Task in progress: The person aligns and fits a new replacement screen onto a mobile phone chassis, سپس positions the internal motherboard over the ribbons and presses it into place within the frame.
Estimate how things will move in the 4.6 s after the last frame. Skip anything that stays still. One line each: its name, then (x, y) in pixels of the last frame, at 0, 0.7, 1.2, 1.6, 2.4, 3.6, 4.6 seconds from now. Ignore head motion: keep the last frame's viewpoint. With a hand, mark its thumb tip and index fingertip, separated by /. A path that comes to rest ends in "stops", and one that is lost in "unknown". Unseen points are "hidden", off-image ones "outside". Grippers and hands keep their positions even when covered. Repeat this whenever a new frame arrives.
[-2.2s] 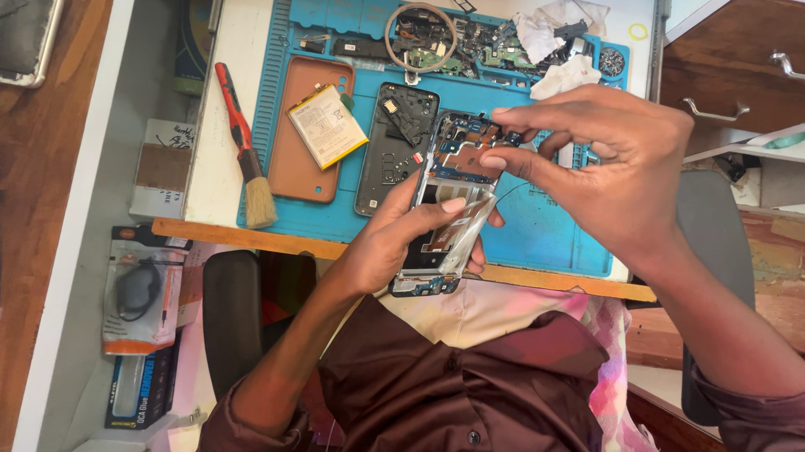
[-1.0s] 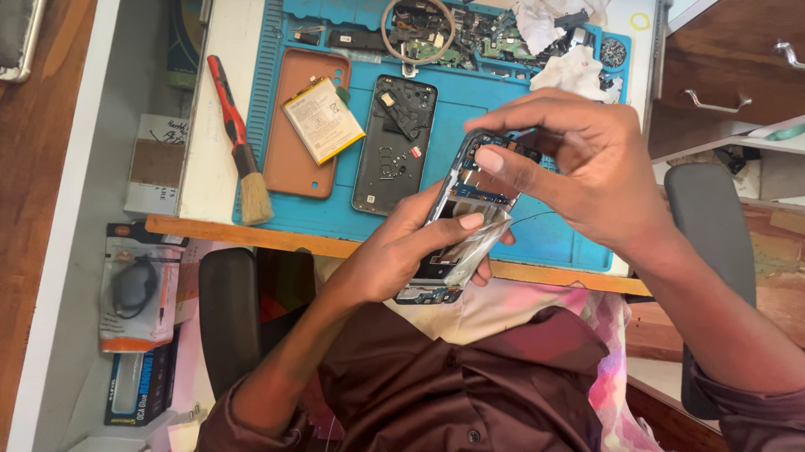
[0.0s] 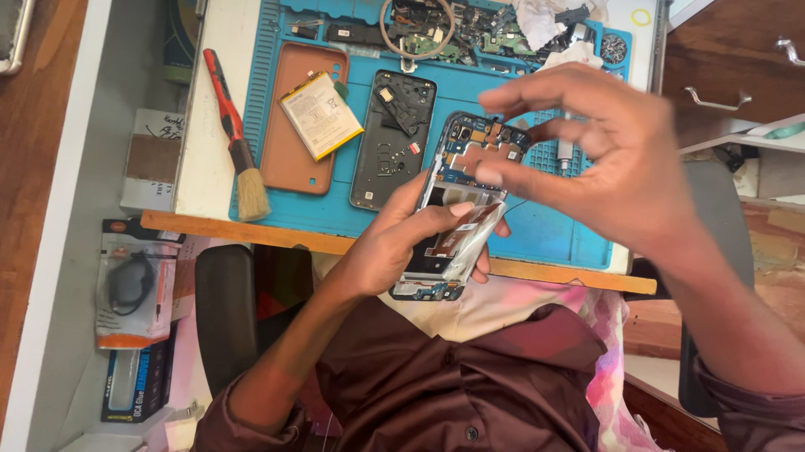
opened phone chassis: (455, 211) (458, 214) (456, 211) (456, 212) (451, 208) (457, 211) (433, 177)
blue motherboard with copper shield: (482, 151) (487, 158) (490, 157) (495, 164) (475, 150) (477, 151) (423, 113)
left hand: (461, 207)/(492, 181) (472, 219)/(490, 186) (469, 213)/(489, 174) (469, 215)/(491, 182) (461, 212)/(485, 172) (450, 192)/(496, 174) (382, 162)/(403, 92)
right hand: (486, 175)/(492, 100) (470, 174)/(492, 130) (481, 169)/(501, 136) (501, 131)/(497, 109) (469, 188)/(468, 131) (498, 166)/(487, 115) (435, 193)/(453, 136)

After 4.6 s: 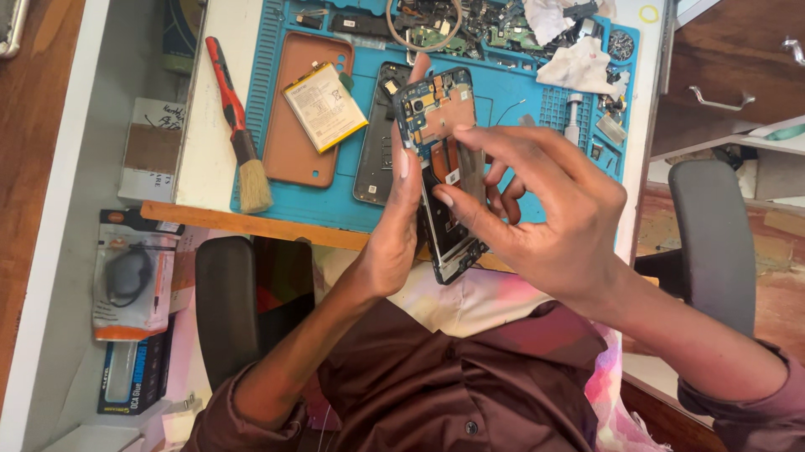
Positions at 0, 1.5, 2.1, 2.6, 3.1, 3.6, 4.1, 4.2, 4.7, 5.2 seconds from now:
opened phone chassis: (445, 176) (437, 179) (435, 174) (435, 173) (438, 175) (438, 175) (435, 178) (435, 179) (440, 190) (446, 202)
blue motherboard with copper shield: (436, 110) (432, 112) (422, 108) (422, 106) (429, 110) (430, 110) (431, 114) (432, 115) (441, 125) (441, 135)
left hand: (395, 160)/(415, 89) (393, 134)/(417, 81) (393, 143)/(397, 83) (394, 146)/(393, 85) (401, 147)/(401, 83) (402, 148)/(405, 86) (399, 144)/(414, 86) (399, 142)/(417, 87) (400, 154)/(428, 92) (403, 151)/(430, 107)
right hand: (446, 191)/(467, 134) (456, 197)/(481, 132) (444, 199)/(469, 155) (450, 192)/(488, 148) (449, 190)/(452, 151) (449, 193)/(447, 152) (448, 192)/(445, 154) (446, 190)/(442, 153) (435, 211)/(450, 170) (427, 230)/(453, 170)

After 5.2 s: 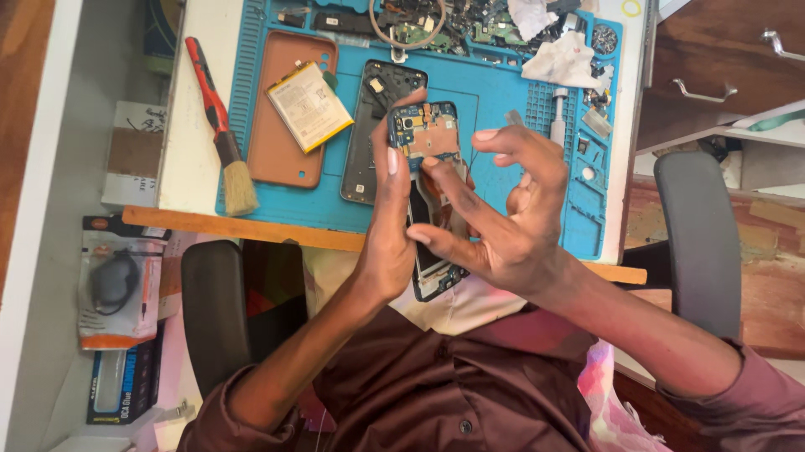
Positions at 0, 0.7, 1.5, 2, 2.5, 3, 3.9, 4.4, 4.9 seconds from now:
opened phone chassis: (433, 200) (426, 200) (450, 210) (438, 205) (440, 207) (443, 210) (456, 217) (466, 221) (449, 235)
blue motherboard with copper shield: (425, 133) (421, 128) (459, 147) (444, 142) (449, 144) (452, 148) (469, 207) (473, 216) (459, 201)
left hand: (387, 150)/(414, 105) (367, 146)/(407, 93) (412, 166)/(453, 111) (385, 161)/(434, 99) (388, 163)/(438, 105) (395, 166)/(442, 110) (410, 242)/(465, 167) (415, 260)/(470, 185) (392, 228)/(447, 159)
right hand: (414, 229)/(438, 167) (447, 222)/(449, 154) (456, 186)/(455, 141) (486, 170)/(460, 105) (464, 179)/(458, 109) (464, 179)/(456, 129) (476, 228)/(472, 138) (468, 235)/(478, 181) (479, 226)/(470, 145)

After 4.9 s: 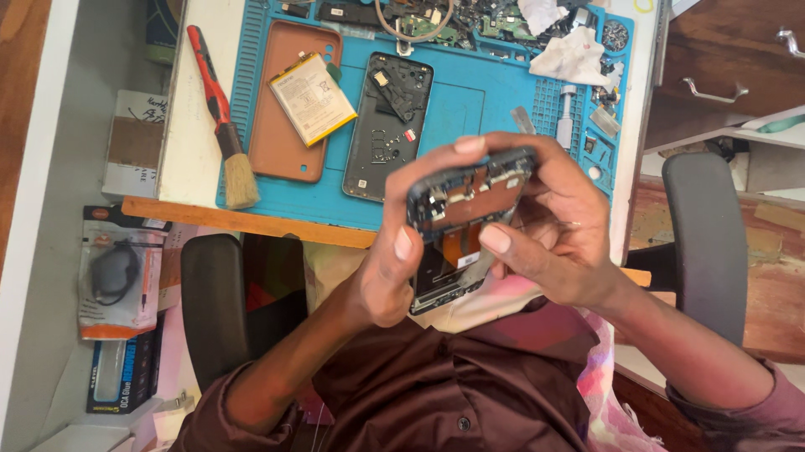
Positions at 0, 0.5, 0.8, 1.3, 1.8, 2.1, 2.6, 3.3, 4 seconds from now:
opened phone chassis: (460, 236) (441, 200) (448, 203) (461, 214) (460, 213) (460, 209) (458, 205) (453, 199) (443, 202)
blue motherboard with copper shield: (472, 201) (438, 130) (453, 133) (477, 150) (478, 149) (476, 147) (479, 150) (463, 139) (443, 141)
left hand: (403, 229)/(460, 158) (375, 142)/(456, 115) (390, 147)/(446, 90) (417, 155)/(467, 112) (434, 156)/(475, 117) (448, 155)/(471, 109) (463, 169)/(470, 121) (448, 159)/(457, 121) (432, 149)/(423, 106)
right hand: (491, 227)/(484, 143) (449, 237)/(472, 75) (450, 239)/(462, 106) (466, 209)/(463, 144) (465, 200)/(466, 176) (470, 198)/(466, 160) (470, 187)/(468, 168) (501, 134)/(475, 159) (451, 195)/(443, 153)

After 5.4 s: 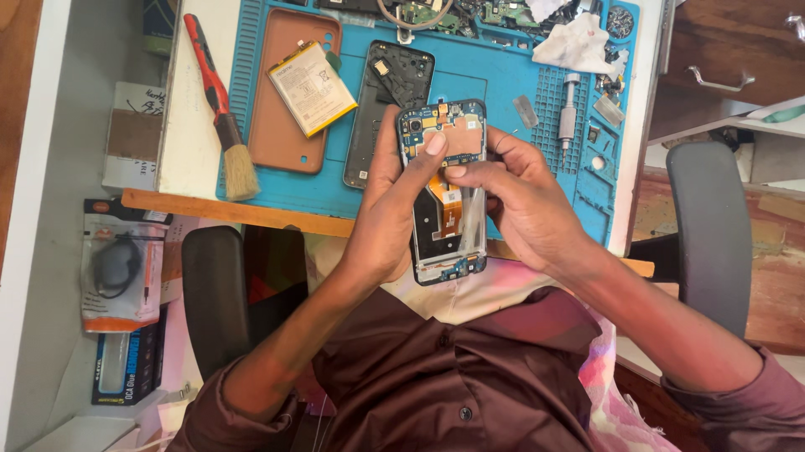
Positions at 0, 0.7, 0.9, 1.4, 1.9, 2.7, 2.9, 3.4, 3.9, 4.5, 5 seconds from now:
opened phone chassis: (445, 193) (452, 202) (439, 191) (438, 189) (441, 192) (439, 187) (430, 176) (463, 117) (485, 137) (491, 131) (490, 127)
blue motherboard with copper shield: (443, 133) (452, 143) (434, 128) (432, 126) (433, 130) (427, 124) (418, 114) (397, 134) (435, 183) (442, 179) (445, 179)
left hand: (433, 138)/(430, 102) (440, 148)/(438, 108) (421, 133)/(403, 96) (420, 134)/(420, 101) (426, 137)/(429, 114) (420, 132)/(419, 104) (405, 129)/(406, 98) (412, 142)/(389, 76) (463, 177)/(460, 111) (467, 171)/(463, 108) (467, 170)/(462, 105)
right hand: (459, 173)/(446, 141) (452, 185)/(450, 145) (450, 215)/(436, 140) (434, 200)/(433, 132) (437, 188)/(433, 140) (436, 206)/(428, 138) (442, 221)/(432, 128) (519, 106)/(514, 77) (513, 111)/(526, 76) (483, 137)/(561, 51) (484, 139)/(581, 36)

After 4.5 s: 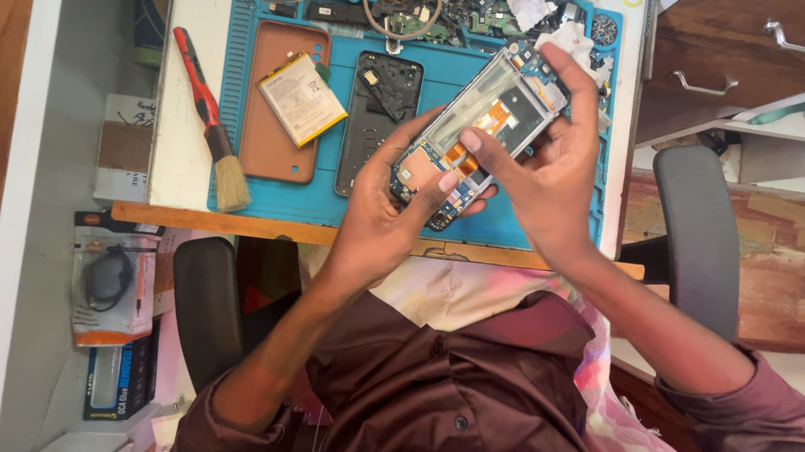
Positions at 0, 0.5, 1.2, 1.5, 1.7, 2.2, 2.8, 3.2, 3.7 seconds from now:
left hand: (454, 176)/(450, 114) (455, 174)/(448, 111) (456, 175)/(443, 110) (452, 174)/(447, 113) (452, 177)/(440, 111) (451, 178)/(436, 112) (444, 171)/(432, 109) (449, 174)/(442, 109) (451, 178)/(444, 113)
right hand: (470, 141)/(544, 57) (471, 143)/(563, 42) (464, 148)/(564, 41) (458, 146)/(558, 38) (455, 148)/(559, 39) (450, 157)/(562, 39) (458, 148)/(544, 39) (490, 120)/(539, 61) (462, 146)/(540, 60)

